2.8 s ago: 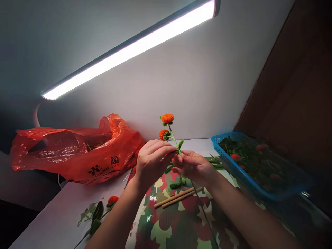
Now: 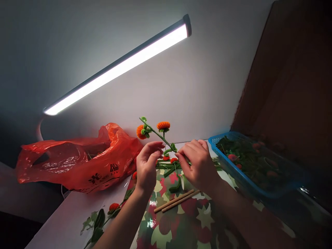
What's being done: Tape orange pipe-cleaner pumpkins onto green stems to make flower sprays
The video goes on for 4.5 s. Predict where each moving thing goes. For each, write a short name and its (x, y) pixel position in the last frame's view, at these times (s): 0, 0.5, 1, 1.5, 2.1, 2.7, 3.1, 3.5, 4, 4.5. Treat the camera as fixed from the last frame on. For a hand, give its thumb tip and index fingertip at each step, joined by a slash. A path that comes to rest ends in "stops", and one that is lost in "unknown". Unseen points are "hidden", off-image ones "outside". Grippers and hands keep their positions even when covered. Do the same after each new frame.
roll of green floral tape: hidden (183, 185) (184, 183) (182, 184) (181, 186) (181, 180) (182, 180) (181, 181) (181, 181) (173, 198)
left hand: (159, 150)/(163, 145) (173, 154)/(173, 151) (173, 154)/(174, 152) (171, 150)/(174, 153) (179, 154)/(180, 157) (178, 155)/(179, 158) (176, 152)/(178, 157) (177, 152)/(178, 158) (171, 150)/(171, 154) (169, 148)/(170, 153)
right hand: (179, 154)/(180, 162) (178, 154)/(180, 161) (176, 157)/(177, 165) (177, 157)/(175, 166) (182, 152)/(180, 152) (180, 152)/(179, 153) (180, 151)/(177, 150) (181, 150)/(178, 152) (173, 158)/(176, 165) (183, 183)/(180, 189)

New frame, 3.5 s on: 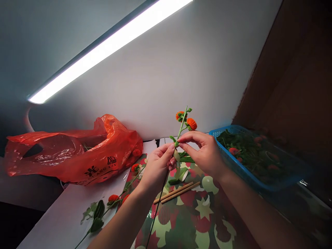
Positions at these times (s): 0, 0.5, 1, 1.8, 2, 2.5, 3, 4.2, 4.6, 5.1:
orange pipe-cleaner pumpkin spray on green stem: (176, 145) (169, 141) (167, 141) (168, 140) (173, 143) (174, 144) (175, 144) (170, 141) (166, 140) (169, 141)
roll of green floral tape: (181, 174) (181, 175) (172, 191) (179, 186) (178, 188) (178, 188) (178, 188) (180, 188) (176, 187) (177, 188)
left hand: (177, 145)/(178, 152) (170, 143)/(171, 147) (169, 141)/(170, 146) (169, 141)/(170, 147) (174, 143)/(175, 147) (175, 144)/(176, 147) (176, 146)/(177, 150) (172, 143)/(172, 145) (167, 141)/(168, 144) (169, 143)/(171, 144)
right hand: (181, 143)/(178, 145) (172, 151)/(176, 158) (183, 177)/(180, 183) (176, 162)/(177, 171) (177, 146)/(175, 139) (178, 144)/(177, 143) (177, 146)/(177, 143) (173, 152)/(177, 160) (178, 178)/(177, 189) (171, 149)/(169, 157)

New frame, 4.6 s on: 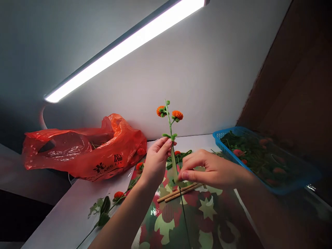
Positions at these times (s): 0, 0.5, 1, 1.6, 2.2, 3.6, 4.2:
orange pipe-cleaner pumpkin spray on green stem: (172, 139) (175, 140) (177, 142) (181, 144) (172, 142) stops
roll of green floral tape: (182, 185) (183, 186) (187, 183) (186, 186) (185, 185) (193, 152) hidden
left hand: (173, 141)/(173, 143) (175, 142)/(176, 143) (177, 144)/(180, 145) (182, 146)/(185, 144) (175, 142)/(175, 146) (177, 145)/(179, 143) (175, 144)/(180, 143)
right hand: (184, 177)/(183, 187) (177, 149)/(175, 157) (183, 143)/(182, 139) (185, 141)/(184, 142) (178, 154)/(182, 159) (177, 149)/(181, 155) (178, 148)/(180, 155)

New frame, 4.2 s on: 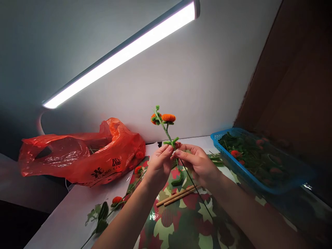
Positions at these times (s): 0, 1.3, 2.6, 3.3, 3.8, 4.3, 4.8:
orange pipe-cleaner pumpkin spray on green stem: (172, 144) (176, 146) (182, 148) (174, 143) (173, 144) (171, 144) (156, 139)
roll of green floral tape: hidden (187, 185) (188, 186) (186, 185) (188, 184) (203, 192) (221, 202)
left hand: (173, 147)/(178, 146) (178, 150)/(181, 152) (184, 153)/(186, 155) (176, 147)/(179, 148) (176, 147)/(178, 149) (174, 146)/(173, 147) (159, 139)/(159, 142)
right hand: (176, 150)/(178, 158) (186, 144)/(182, 141) (185, 145)/(184, 147) (179, 152)/(180, 156) (178, 150)/(181, 155) (177, 167)/(179, 169) (191, 166)/(201, 174)

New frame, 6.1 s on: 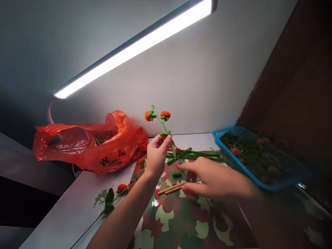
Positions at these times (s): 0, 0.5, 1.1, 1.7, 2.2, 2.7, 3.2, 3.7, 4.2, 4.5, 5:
orange pipe-cleaner pumpkin spray on green stem: (169, 136) (153, 131) (161, 133) (177, 141) (181, 144) (183, 143) (177, 140) (175, 140) (176, 140) (179, 141) (179, 142)
roll of green floral tape: (201, 187) (212, 183) (179, 185) (179, 184) (179, 184) (178, 185) (178, 183) (178, 182) (179, 180) stops
left hand: (171, 137)/(171, 137) (156, 132)/(155, 133) (166, 136)/(164, 136) (180, 145)/(179, 146) (182, 146)/(181, 146) (179, 145)/(179, 141) (176, 145)/(178, 142) (175, 141)/(175, 142) (178, 142)/(181, 143) (181, 144)/(184, 148) (181, 144)/(182, 151)
right hand: (184, 187)/(183, 185) (195, 173)/(207, 178) (183, 146)/(180, 145) (186, 155)/(185, 164) (188, 154)/(184, 164) (187, 149)/(181, 153) (185, 149)/(183, 158) (183, 150)/(183, 158) (185, 141)/(182, 140) (182, 136)/(182, 138) (185, 136)/(184, 141)

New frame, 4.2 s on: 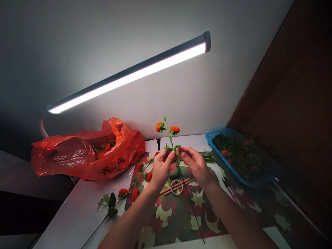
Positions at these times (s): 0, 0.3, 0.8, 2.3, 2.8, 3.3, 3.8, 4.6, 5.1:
left hand: (176, 152)/(178, 152) (178, 154)/(181, 157) (178, 154)/(179, 160) (176, 154)/(178, 160) (176, 154)/(178, 160) (175, 152)/(171, 145) (174, 152)/(164, 142) (178, 154)/(169, 147) (178, 155)/(176, 152)
right hand: (182, 152)/(179, 150) (179, 147)/(179, 148) (182, 147)/(181, 151) (182, 147)/(183, 151) (180, 148)/(180, 152) (176, 154)/(176, 147) (178, 155)/(172, 153) (179, 154)/(181, 158) (181, 156)/(183, 157)

